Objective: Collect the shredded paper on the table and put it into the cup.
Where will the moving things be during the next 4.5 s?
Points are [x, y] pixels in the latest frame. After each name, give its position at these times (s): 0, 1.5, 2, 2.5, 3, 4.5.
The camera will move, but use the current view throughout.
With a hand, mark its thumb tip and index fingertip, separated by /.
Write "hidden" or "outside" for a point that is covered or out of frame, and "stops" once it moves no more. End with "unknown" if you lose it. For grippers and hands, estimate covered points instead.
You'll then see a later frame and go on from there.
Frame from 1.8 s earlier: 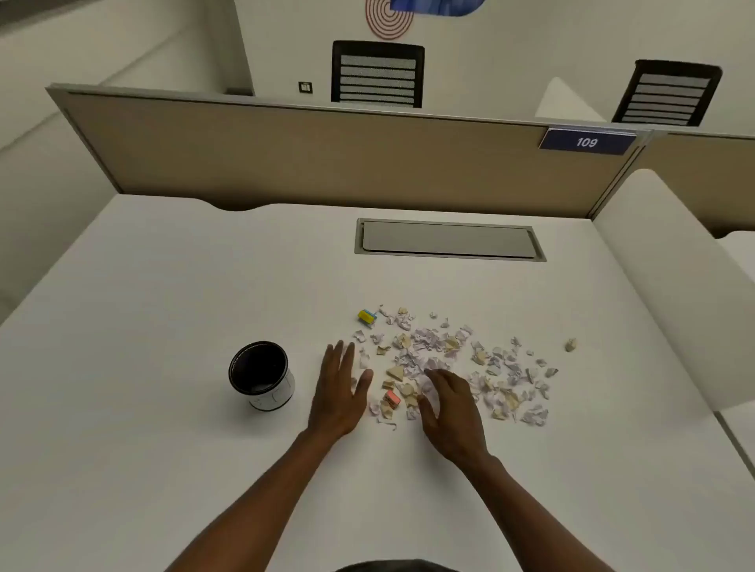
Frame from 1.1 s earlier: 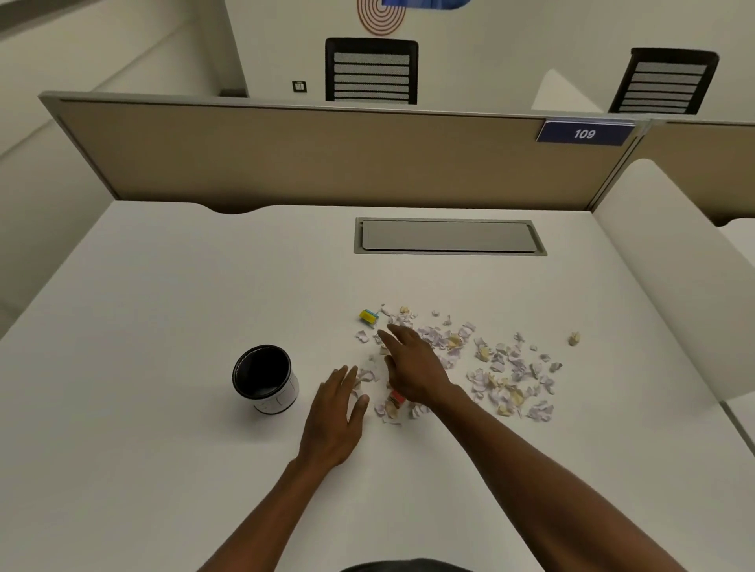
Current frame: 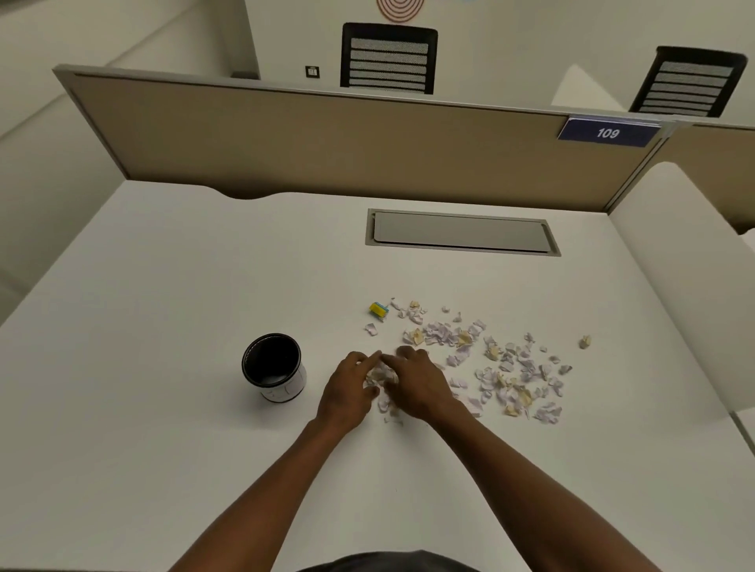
bunch of white and beige paper scraps: [381, 375] [272, 346] [280, 367] stops
left hand: [375, 386]/[378, 351] [266, 355]/[262, 343] [268, 368]/[260, 345] [372, 402]/[366, 379] [377, 379]/[362, 350] [351, 395]/[354, 364]
right hand: [387, 378]/[381, 358] [271, 342]/[271, 335] [293, 337]/[274, 335] [414, 362]/[405, 355] [423, 407]/[411, 386] [422, 352]/[411, 327]

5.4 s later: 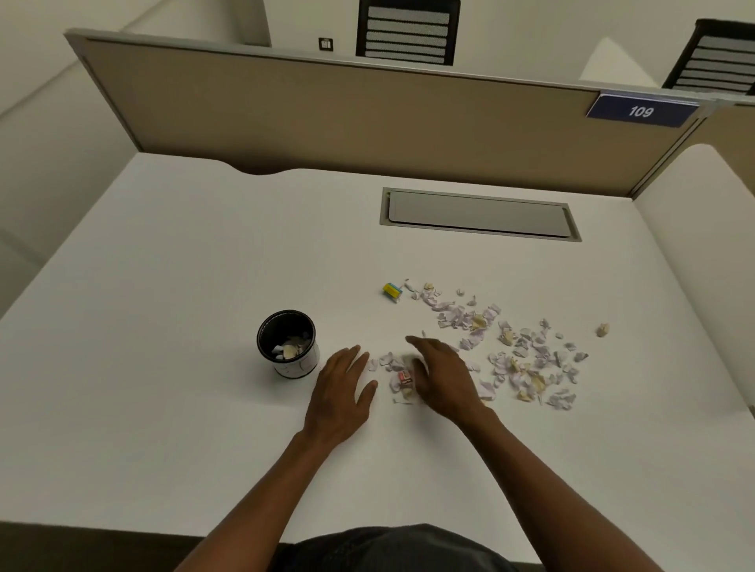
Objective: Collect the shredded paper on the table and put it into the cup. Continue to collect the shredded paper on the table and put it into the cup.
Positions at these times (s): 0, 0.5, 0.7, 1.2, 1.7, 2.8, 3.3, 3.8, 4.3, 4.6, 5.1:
bunch of paper scraps with orange piece: [402, 379] [401, 380] [402, 380] [401, 373] [374, 332] [291, 346] stops
left hand: [373, 383]/[365, 353] [401, 404]/[388, 352] [400, 400]/[390, 348] [392, 383]/[393, 364] [367, 337]/[368, 320] [277, 352]/[274, 323] [384, 390]/[379, 363] [384, 383]/[381, 356] stops
right hand: [415, 361]/[409, 335] [409, 389]/[408, 354] [404, 403]/[404, 351] [398, 376]/[399, 366] [369, 337]/[368, 326] [300, 335]/[286, 324] [442, 383]/[440, 368] [469, 412]/[466, 381] [456, 380]/[451, 373] [432, 357]/[433, 342] [397, 366]/[403, 344]

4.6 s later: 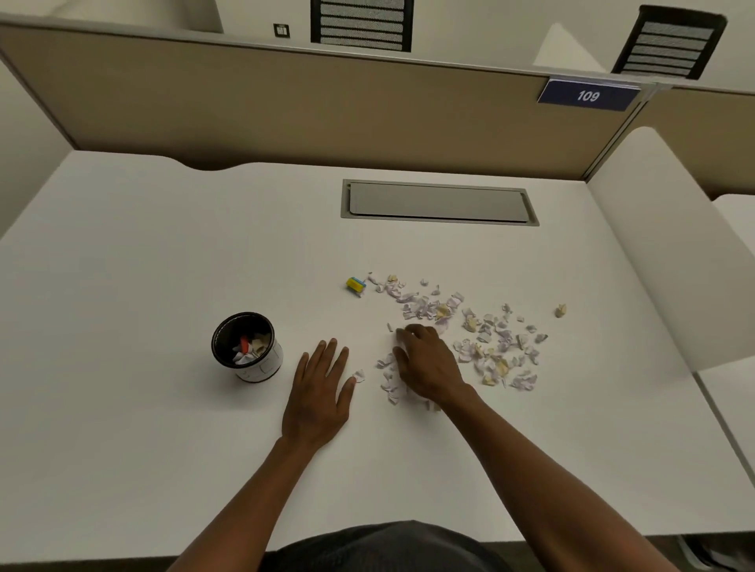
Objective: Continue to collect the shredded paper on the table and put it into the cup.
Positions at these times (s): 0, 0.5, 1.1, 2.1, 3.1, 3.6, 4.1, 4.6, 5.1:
bunch of white paper scraps: [395, 377] [403, 382] [412, 387] [409, 387] [368, 352] [261, 334] [246, 340] [250, 347] [250, 347]
left hand: [350, 379]/[343, 349] [350, 379]/[343, 348] [348, 377]/[345, 350] [403, 412]/[399, 362] [368, 362]/[365, 339] [263, 346]/[251, 320] [247, 351]/[239, 319] [265, 347]/[261, 329] [366, 381]/[363, 361]
right hand: [398, 347]/[400, 332] [363, 359]/[370, 336] [439, 375]/[445, 355] [407, 403]/[415, 360] [377, 361]/[372, 346] [273, 337]/[265, 326] [275, 331]/[249, 319] [311, 339]/[295, 328] [484, 401]/[491, 378]

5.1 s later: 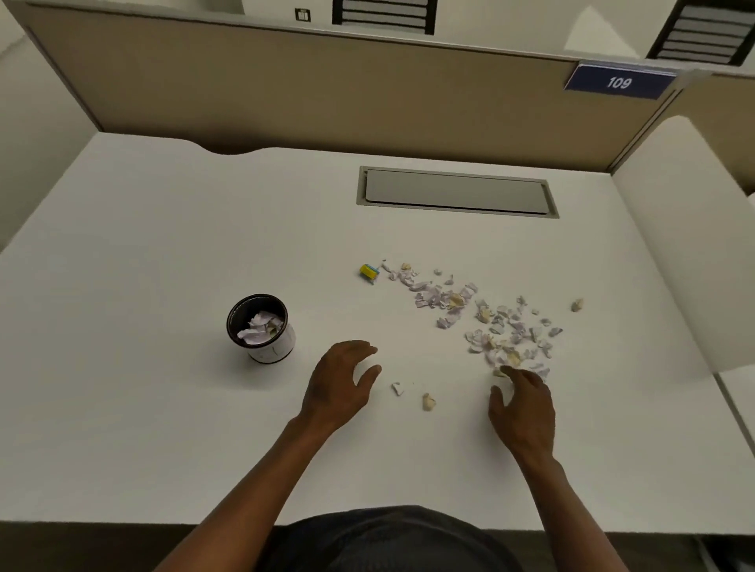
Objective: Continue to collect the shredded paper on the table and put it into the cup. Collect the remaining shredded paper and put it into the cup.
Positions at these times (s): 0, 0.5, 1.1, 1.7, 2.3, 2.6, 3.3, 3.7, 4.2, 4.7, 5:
bunch of white and yellowish paper scraps: hidden hidden [441, 351] [434, 360] [427, 369] [424, 374] [425, 376] [429, 378] [423, 378] stops
left hand: [376, 366]/[374, 347] [371, 365]/[367, 334] [371, 365]/[367, 335] [371, 365]/[367, 334] [372, 364]/[368, 333] [372, 365]/[368, 334] [375, 363]/[370, 335] [414, 401]/[402, 340] [413, 402]/[415, 338] [417, 386]/[419, 364] [411, 381]/[421, 378]
right hand: [494, 392]/[503, 370] [478, 392]/[468, 372] [458, 349]/[453, 325] [420, 347]/[414, 327] [418, 366]/[408, 353] [445, 365]/[443, 344] [453, 372]/[462, 344] [432, 400]/[463, 358] [423, 411]/[450, 356] [417, 391]/[425, 367] [415, 381]/[418, 380]

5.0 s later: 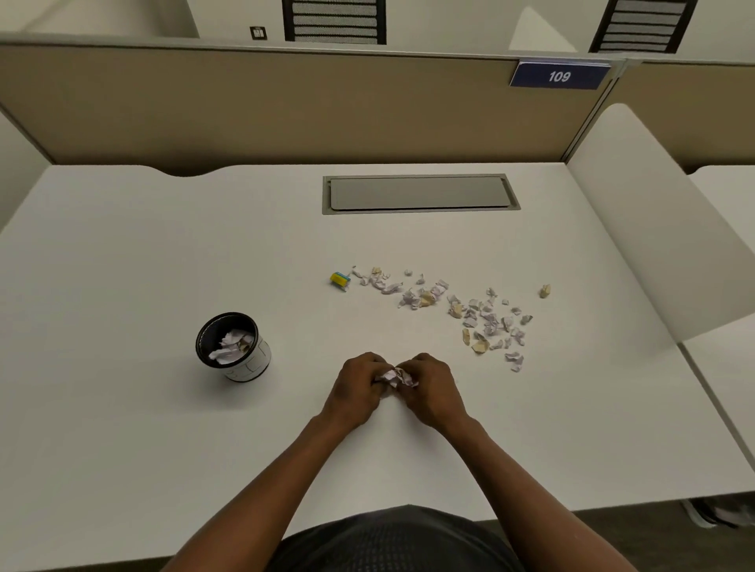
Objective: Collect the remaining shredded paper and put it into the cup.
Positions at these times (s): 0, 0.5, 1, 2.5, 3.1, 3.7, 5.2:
bunch of white and yellowish paper scraps: [396, 377] [368, 357] [271, 322] [232, 345] stops
paper scraps with yellow and blue piece: [340, 281] [340, 281] [340, 281] [340, 281] [340, 281] [336, 309] [367, 339]
left hand: [388, 382]/[398, 378] [357, 366]/[360, 354] [258, 333]/[259, 321] [344, 375]/[333, 345] [344, 377]/[333, 345] [344, 375]/[333, 344] [355, 326]/[346, 301]
right hand: [392, 382]/[395, 381] [364, 367]/[366, 358] [259, 333]/[264, 323] [452, 393]/[457, 372] [359, 341]/[359, 330] [335, 315]/[331, 302] [414, 337]/[398, 313]

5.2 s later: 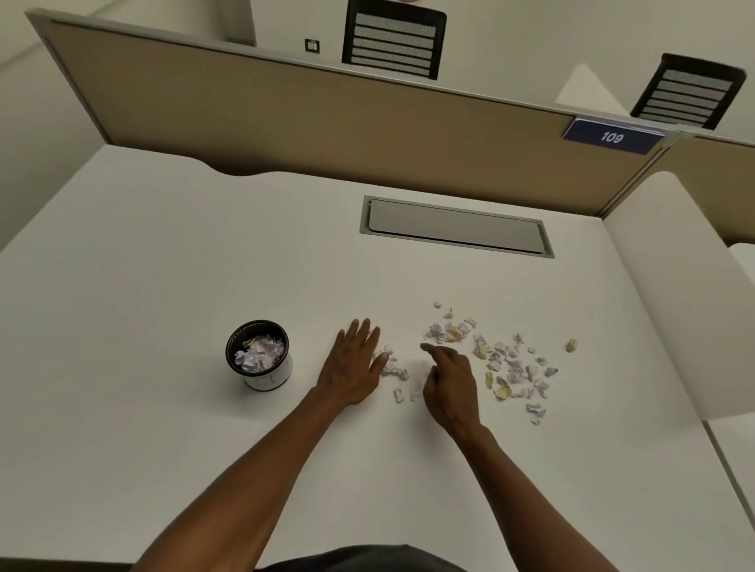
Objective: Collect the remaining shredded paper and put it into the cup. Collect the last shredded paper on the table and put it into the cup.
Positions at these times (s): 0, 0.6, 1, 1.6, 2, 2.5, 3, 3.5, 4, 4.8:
paper scraps with yellow and blue piece: [389, 367] [380, 377] [384, 375] [387, 382] [378, 366] [304, 316] [253, 343] [257, 352] [264, 354] [264, 354]
left hand: [380, 352]/[373, 325] [384, 394]/[374, 345] [386, 389]/[382, 342] [386, 396]/[386, 376] [377, 382]/[373, 360] [307, 333]/[297, 308] [253, 362]/[246, 332] [276, 386]/[255, 350] [287, 384]/[263, 352] [425, 419]/[416, 373]
right hand: [439, 374]/[427, 346] [405, 409]/[427, 362] [387, 398]/[404, 342] [399, 382]/[394, 376] [383, 370]/[381, 363] [313, 326]/[307, 315] [264, 351]/[253, 330] [282, 382]/[270, 350] [300, 380]/[287, 341] [519, 432]/[542, 409]

